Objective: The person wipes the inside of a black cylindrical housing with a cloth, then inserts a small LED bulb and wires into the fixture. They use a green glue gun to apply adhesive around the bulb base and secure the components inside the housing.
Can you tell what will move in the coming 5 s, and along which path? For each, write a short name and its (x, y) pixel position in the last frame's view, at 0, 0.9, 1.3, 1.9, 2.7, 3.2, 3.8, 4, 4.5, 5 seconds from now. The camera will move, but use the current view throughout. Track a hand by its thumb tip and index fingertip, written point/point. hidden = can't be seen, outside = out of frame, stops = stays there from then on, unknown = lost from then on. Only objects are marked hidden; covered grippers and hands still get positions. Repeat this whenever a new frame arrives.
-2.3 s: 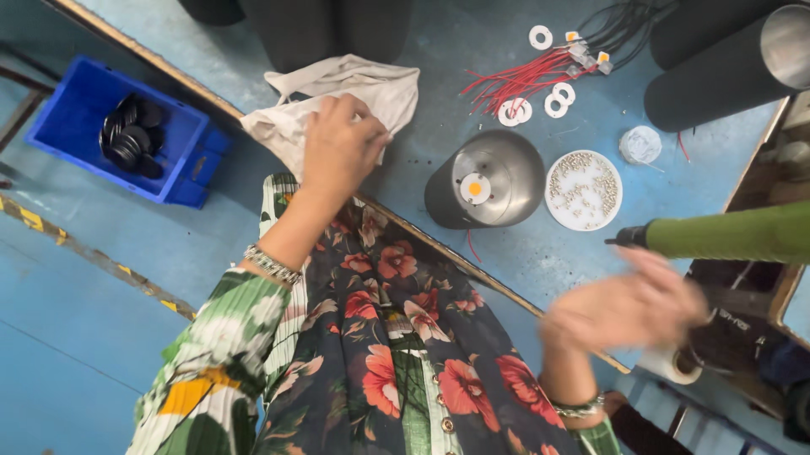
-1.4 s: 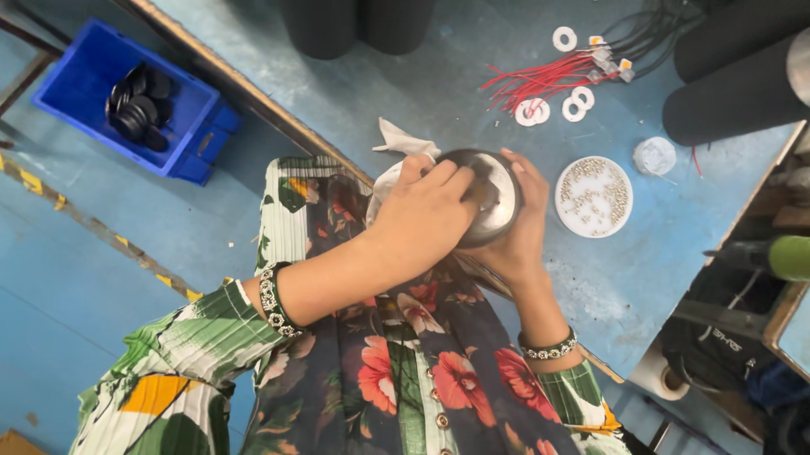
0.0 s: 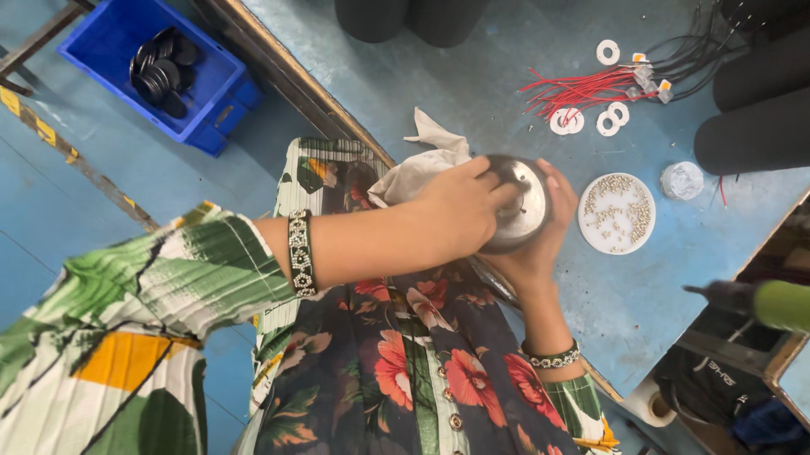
off-white cloth: (415, 167) (420, 156) (426, 210) (386, 76) (360, 97) (355, 96) (365, 87) (376, 81) (319, 57) (319, 57)
black cylindrical housing with LED: (509, 205) (513, 204) (527, 207) (617, 127) outside outside outside outside outside hidden
black cylindrical housing: hidden hidden hidden outside outside outside outside outside (560, 143) (513, 155)
left hand: (471, 235)/(480, 219) (466, 218)/(470, 208) (476, 173)/(505, 170) (464, 123)/(472, 95) (463, 106)/(459, 75) (457, 113)/(455, 78) (464, 105)/(461, 74) (472, 111)/(466, 76) (536, 205)/(551, 22) (505, 209)/(503, 95)
right hand: (461, 230)/(554, 182) (461, 227)/(558, 182) (480, 230)/(568, 185) (541, 147)/(655, 122) outside outside outside outside (603, 136)/(560, 107) (554, 217)/(571, 193)

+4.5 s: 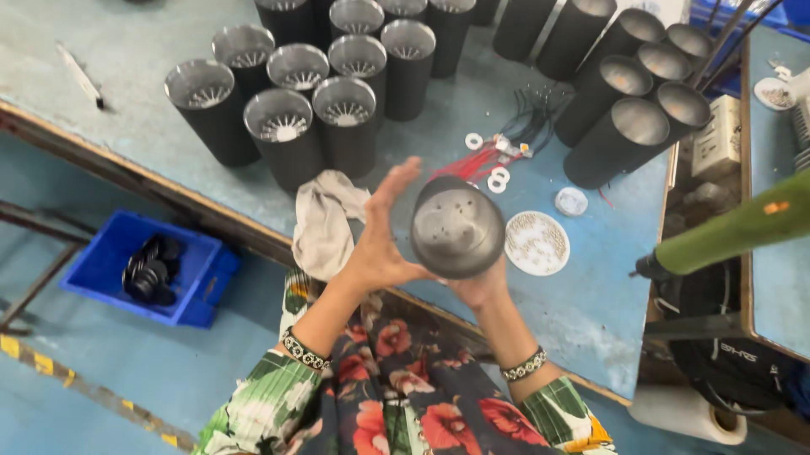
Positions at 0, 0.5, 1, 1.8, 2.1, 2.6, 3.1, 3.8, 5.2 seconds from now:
black cylindrical housing: (457, 229) (424, 247) (395, 244) (385, 238) (389, 238) (388, 247) (412, 269) (459, 297) (455, 265)
left hand: (445, 275)/(398, 171) (436, 287)/(401, 213) (385, 308)/(342, 237) (414, 277)/(350, 221) (416, 277)/(355, 222) (411, 284)/(360, 226) (404, 314)/(402, 230) (427, 335)/(467, 257) (464, 152)/(459, 144)
right hand: (486, 215)/(451, 206) (486, 282)/(495, 260) (478, 324)/(478, 314) (464, 328)/(466, 320) (464, 328)/(468, 320) (470, 332)/(473, 326) (476, 344)/(479, 337) (449, 357)/(494, 298) (500, 315)/(507, 306)

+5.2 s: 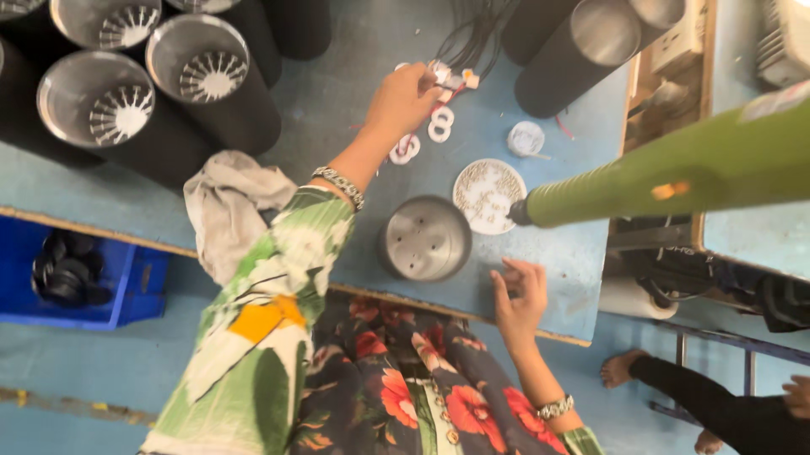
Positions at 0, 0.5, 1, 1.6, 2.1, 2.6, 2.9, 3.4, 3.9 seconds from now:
LED chip with red and black wires: (443, 76) (429, 62) (429, 136) (430, 292) (438, 290) (438, 287) (444, 288) (438, 287) (437, 285)
small paste applicator stick: (539, 155) (539, 155) (538, 158) (538, 161) (547, 168) (546, 151) (546, 139) (544, 141) (542, 145)
left hand: (437, 93)/(430, 85) (420, 62)/(415, 59) unknown
right hand: (494, 272)/(501, 262) (514, 269)/(506, 264) (517, 263)/(519, 258) (539, 165)/(544, 158) (555, 155)/(556, 156) (546, 131)/(548, 131) (551, 136)/(551, 133) stops

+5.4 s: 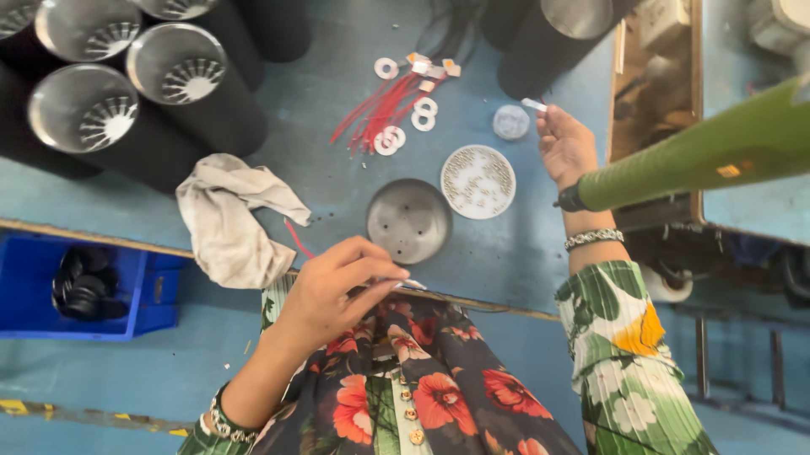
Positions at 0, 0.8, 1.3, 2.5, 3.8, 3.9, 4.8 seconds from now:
LED chip with red and black wires: (413, 284) (426, 294) (410, 292) (410, 302) (408, 291) (402, 288) (388, 281)
small paste applicator stick: (535, 106) (483, 299) (454, 290) (446, 296) (545, 125) (554, 126) (512, 138)
left hand: (391, 285)/(398, 270) (403, 302)/(401, 299) (403, 294)/(371, 287) (397, 300)/(355, 304) (390, 299)/(371, 286) (384, 297)/(367, 284) (369, 285)/(353, 269)
right hand: (556, 104)/(550, 106) (529, 294)/(530, 294) (489, 289)/(496, 285) (475, 279)/(471, 289) (558, 125)/(569, 115) (563, 126)/(573, 112) (459, 301)/(461, 282)

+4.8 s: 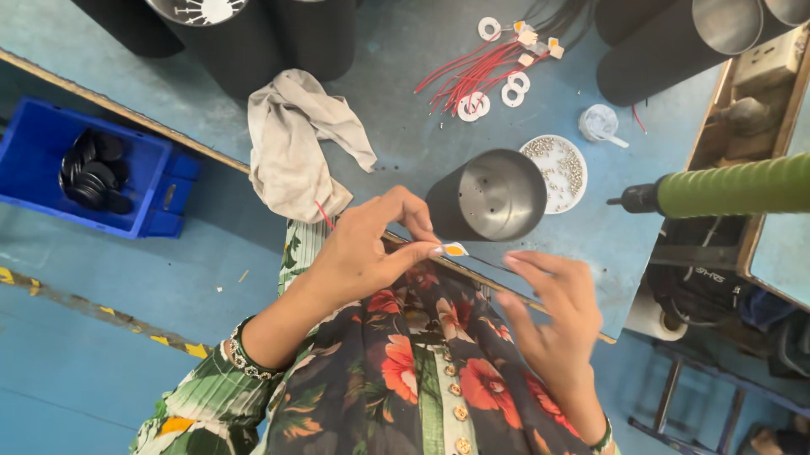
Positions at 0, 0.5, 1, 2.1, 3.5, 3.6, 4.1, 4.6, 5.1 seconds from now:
off-white cloth: (300, 143) (324, 135) (344, 168) (385, 150) (387, 132) stops
LED chip with red and black wires: (454, 250) (468, 267) (484, 228) (546, 228) (536, 166) stops
left hand: (434, 248)/(422, 227) (308, 136)/(299, 109) (308, 134)/(305, 135) (346, 168)/(342, 167) (480, 182)/(479, 168) (480, 182)/(479, 167) (487, 179)/(482, 167) stops
right hand: (514, 291)/(523, 274) (518, 278)/(518, 273) (526, 244)/(531, 236) (590, 248)/(594, 244) (554, 208)/(562, 195) (550, 207)/(558, 195) stops

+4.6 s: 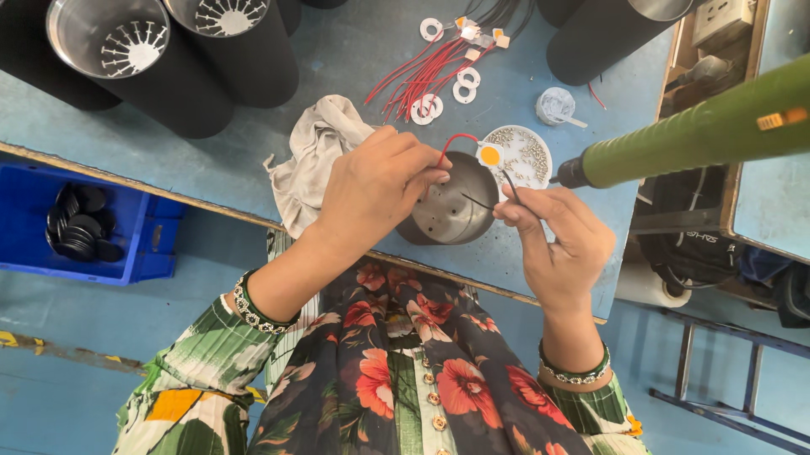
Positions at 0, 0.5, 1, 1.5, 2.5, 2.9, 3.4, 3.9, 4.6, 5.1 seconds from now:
LED chip with red and black wires: (490, 155) (490, 156) (470, 156) (463, 154) (474, 157) (472, 163) (475, 163) (478, 163) (483, 196) (485, 182)
left hand: (446, 176)/(438, 164) (441, 179)/(433, 168) (439, 185)/(427, 176) (441, 191)/(427, 183) (446, 194)/(431, 185) (446, 198)/(433, 185) (441, 175)/(449, 143) (451, 156)/(454, 144) (452, 208)/(463, 193) (403, 150)/(404, 121)
right hand: (506, 202)/(515, 187) (507, 203)/(516, 188) (501, 195)/(503, 181) (486, 195)/(488, 182) (497, 187)/(498, 178) (482, 198)/(492, 191) (478, 201)/(490, 191) (484, 202)/(496, 187) (506, 191)/(503, 183) (507, 191)/(507, 181)

